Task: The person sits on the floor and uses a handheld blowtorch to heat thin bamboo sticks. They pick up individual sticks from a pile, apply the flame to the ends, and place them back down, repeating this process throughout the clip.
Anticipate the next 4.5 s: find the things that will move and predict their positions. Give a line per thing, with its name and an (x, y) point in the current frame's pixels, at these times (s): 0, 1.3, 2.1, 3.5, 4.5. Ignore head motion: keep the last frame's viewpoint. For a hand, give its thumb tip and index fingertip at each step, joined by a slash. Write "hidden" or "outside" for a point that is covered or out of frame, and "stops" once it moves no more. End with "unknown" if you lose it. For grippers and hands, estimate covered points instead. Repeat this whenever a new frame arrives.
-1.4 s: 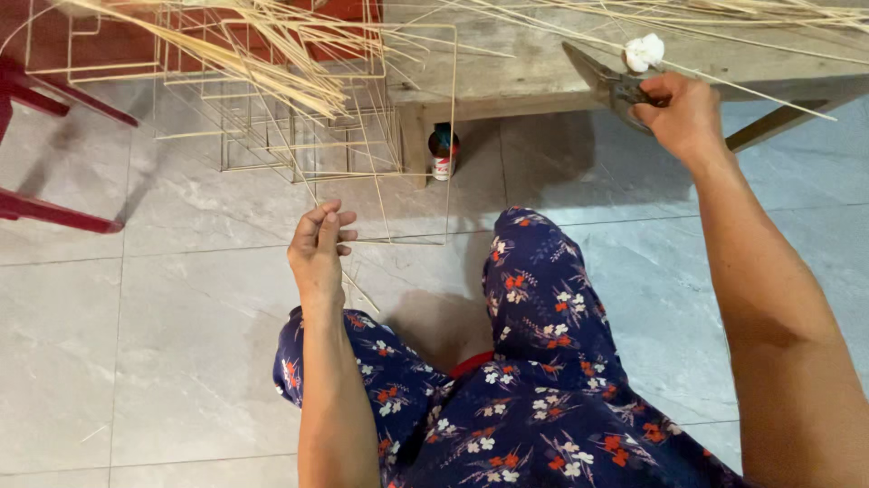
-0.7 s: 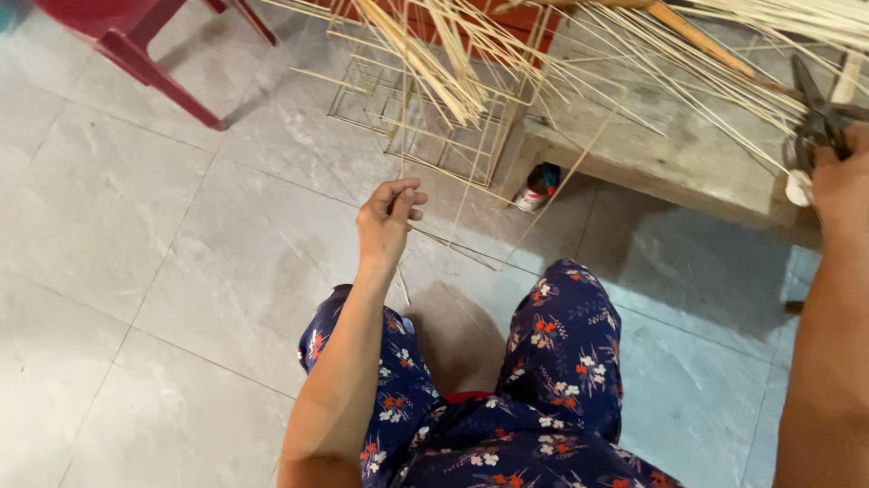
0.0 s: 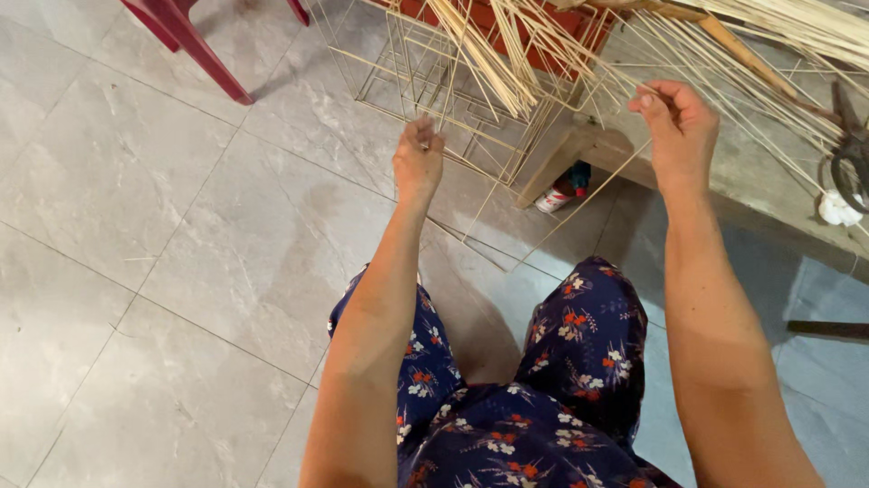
blue blowtorch on gas canister: (565, 188) (565, 188) (565, 188) (562, 172) (460, 255)
single bent bamboo frame: (543, 160) (774, 219) (742, 221) stops
left hand: (438, 140)/(427, 124) (483, 149)/(483, 138) (472, 133)/(478, 123) (405, 112)/(408, 98) (414, 184)/(418, 173)
right hand: (646, 92)/(643, 81) (826, 258)/(820, 259) (703, 123)/(693, 115) (562, 165)/(580, 161) (469, 266)/(470, 244)

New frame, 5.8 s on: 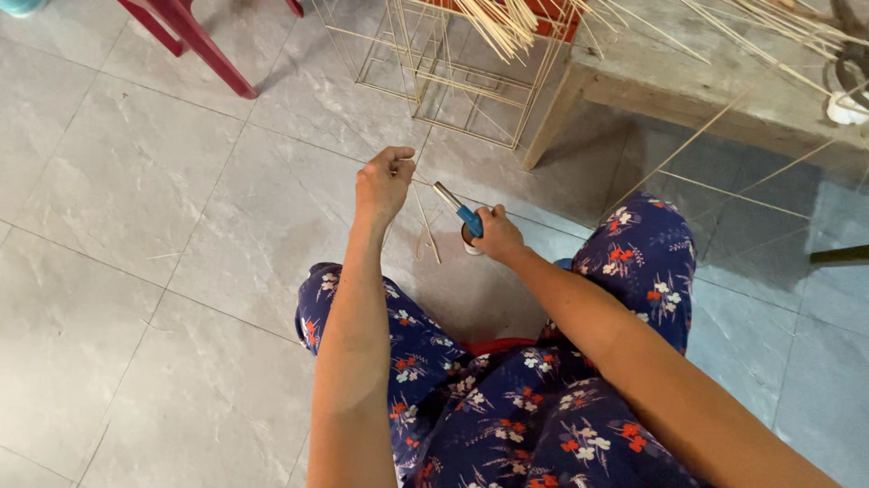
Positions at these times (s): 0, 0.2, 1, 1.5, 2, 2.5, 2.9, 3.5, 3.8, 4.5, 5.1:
blue blowtorch on gas canister: (472, 229) (474, 226) (434, 140) (392, 154) (414, 150) (438, 154) (514, 123) (598, 75) (608, 92) (625, 66) (634, 62)
bundle of pale bamboo sticks: (523, 16) (523, 16) (523, 16) (523, 16) (523, 16) (523, 16) (523, 16) (523, 16) outside outside outside
left hand: (408, 162)/(409, 151) (400, 165)/(401, 154) (434, 189)/(402, 135) (431, 167)/(377, 137) (455, 174)/(376, 126) (461, 203)/(391, 121) (424, 137)/(420, 115) outside outside outside outside
right hand: (474, 241)/(477, 212) (473, 239)/(477, 207) (449, 155)/(453, 134) (445, 143)/(430, 109) (430, 150)/(428, 106) (413, 169)/(417, 123) (478, 130)/(490, 80) (549, 90)/(581, 28) (559, 108)/(579, 52) (584, 92)/(604, 40) (598, 89)/(614, 44)

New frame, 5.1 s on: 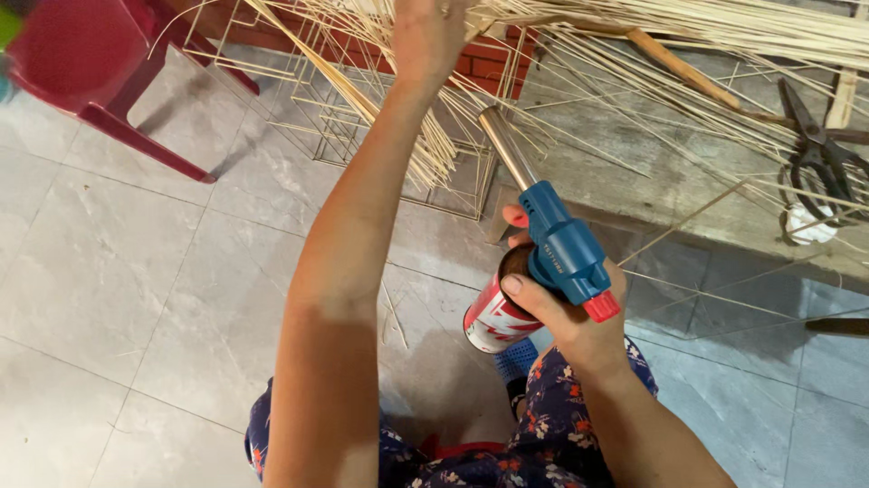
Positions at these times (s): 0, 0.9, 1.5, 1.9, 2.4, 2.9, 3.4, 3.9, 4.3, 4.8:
blue blowtorch on gas canister: (535, 271) (527, 282) (522, 278) (517, 274) (523, 279) (512, 286) (513, 290) (533, 277) (532, 285) (536, 288)
bundle of pale bamboo sticks: (387, 41) (377, 51) (379, 47) (393, 50) (373, 37) (387, 44) (403, 51) (319, 194) stops
stack of bamboo frames: (401, 136) (401, 136) (401, 136) (401, 136) (401, 136) (401, 136) (401, 136) (401, 136) (378, 185) (386, 196)
bundle of yellowish bamboo strips: (339, 84) (339, 84) (339, 84) (339, 84) (339, 84) (339, 84) (339, 84) (339, 84) (340, 135) (316, 157)
left hand: (462, 2)/outside (440, 83)/(441, 72) (424, 118)/(453, 29) (456, 76)/(479, 26) (421, 29)/(433, 5) unknown
right hand: (509, 278)/(523, 222) (503, 294)/(518, 235) (496, 290)/(513, 228) (491, 290)/(506, 229) (496, 292)/(511, 231) (488, 300)/(500, 239) (489, 301)/(499, 241) (508, 277)/(527, 222) stops

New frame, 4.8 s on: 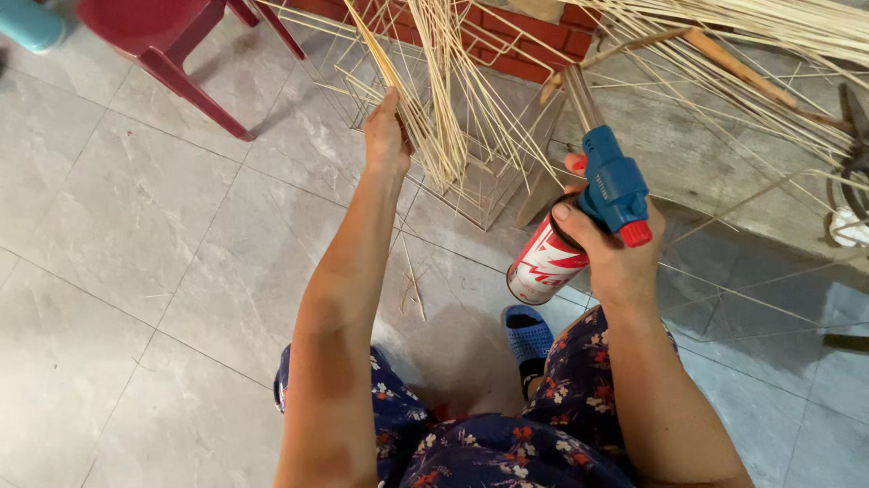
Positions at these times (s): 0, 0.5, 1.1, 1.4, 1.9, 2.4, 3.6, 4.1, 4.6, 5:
blue blowtorch on gas canister: (581, 220) (561, 227) (527, 232) (514, 234) (556, 228) (608, 221) (572, 229) (571, 222) (624, 225) (619, 221)
bundle of pale bamboo sticks: (441, 68) (441, 68) (441, 68) (441, 68) (377, 111) (369, 118) (369, 115) (419, 108) (470, 101) (512, 95)
stack of bamboo frames: (441, 136) (418, 163) (399, 170) stops
bundle of yellowish bamboo strips: (391, 79) (342, 118) (317, 90) stops
left hand: (390, 90)/(406, 96) (335, 119)/(348, 130) (335, 128)/(321, 101) (452, 160)/(480, 109) (446, 145)/(458, 142) (311, 147)/(332, 150) (377, 68)/(370, 80) (343, 46)/(352, 66) unknown
right hand: (561, 209)/(583, 164) (540, 220)/(561, 176) (511, 217)/(521, 181) (499, 216)/(506, 184) (542, 214)/(557, 169) (598, 209)/(618, 157) (560, 215)/(575, 167) (556, 213)/(573, 163) (610, 217)/(635, 164) (601, 210)/(624, 168)

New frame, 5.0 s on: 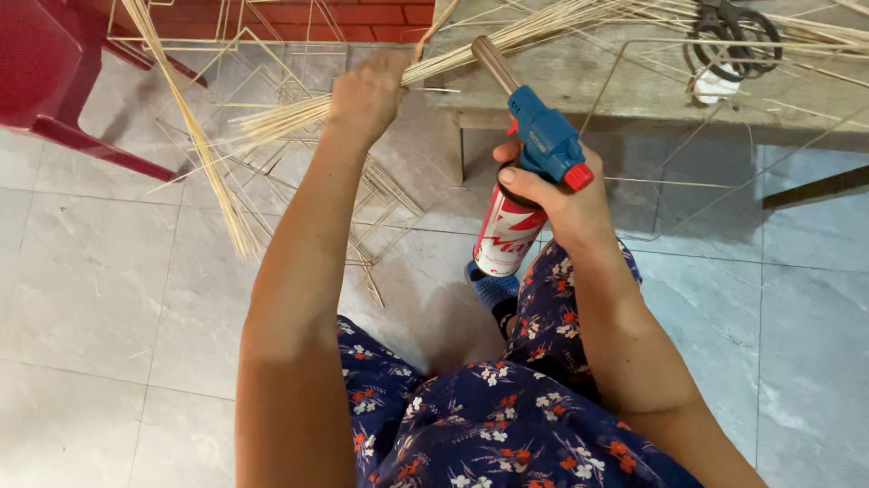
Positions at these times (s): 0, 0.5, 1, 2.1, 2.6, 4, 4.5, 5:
blue blowtorch on gas canister: (527, 182) (527, 190) (491, 209) (447, 217) (456, 213) (468, 219) (453, 209) (439, 224)
single bent bamboo frame: (679, 136) (679, 136) (679, 136) (679, 136) (709, 118) (693, 198) stops
bundle of pale bamboo sticks: (414, 73) (420, 90) (397, 92) (431, 76) stops
left hand: (406, 89)/(401, 63) (402, 115)/(390, 81) (356, 118)/(350, 109) (480, 255)/(448, 198) (484, 254)/(453, 199) (494, 263)/(455, 197) (484, 249)/(434, 188) (484, 262)/(405, 187)
right hand: (505, 176)/(516, 127) (507, 182)/(520, 129) (473, 202)/(483, 155) (633, 139)/(668, 85) (762, 27)/(745, 29) unknown

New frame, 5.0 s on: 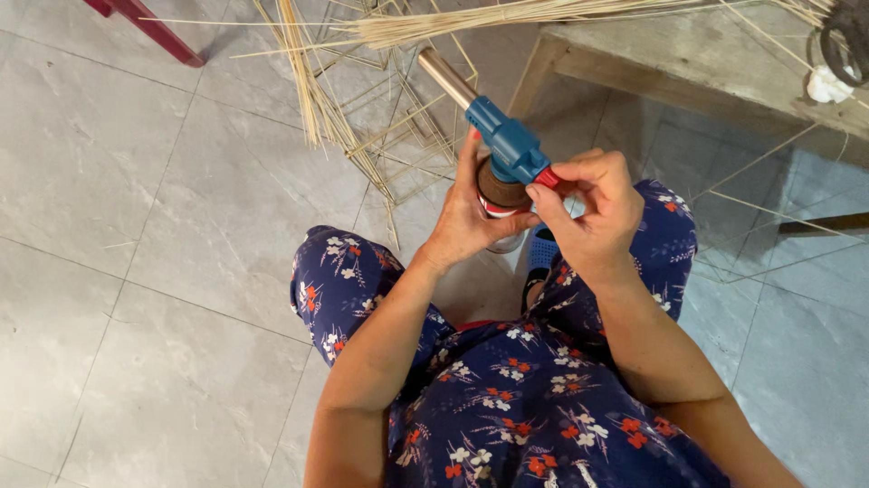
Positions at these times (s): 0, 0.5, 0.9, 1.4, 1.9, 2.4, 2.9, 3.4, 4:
blue blowtorch on gas canister: (505, 171) (508, 175) (504, 174) (501, 177) (503, 179) (539, 207) stops
left hand: (536, 223)/(474, 123) (539, 218)/(469, 123) (536, 213)/(463, 118) (532, 215)/(463, 120) (532, 219)/(468, 121) (550, 258)/(497, 131) (549, 260)/(510, 135) stops
right hand: (534, 188)/(564, 172) (542, 196)/(568, 180) (532, 187)/(560, 176) (524, 186)/(553, 173) (521, 205)/(557, 170) (514, 225)/(523, 161) (518, 216)/(524, 174) (515, 214)/(525, 170) (515, 210)/(527, 171)

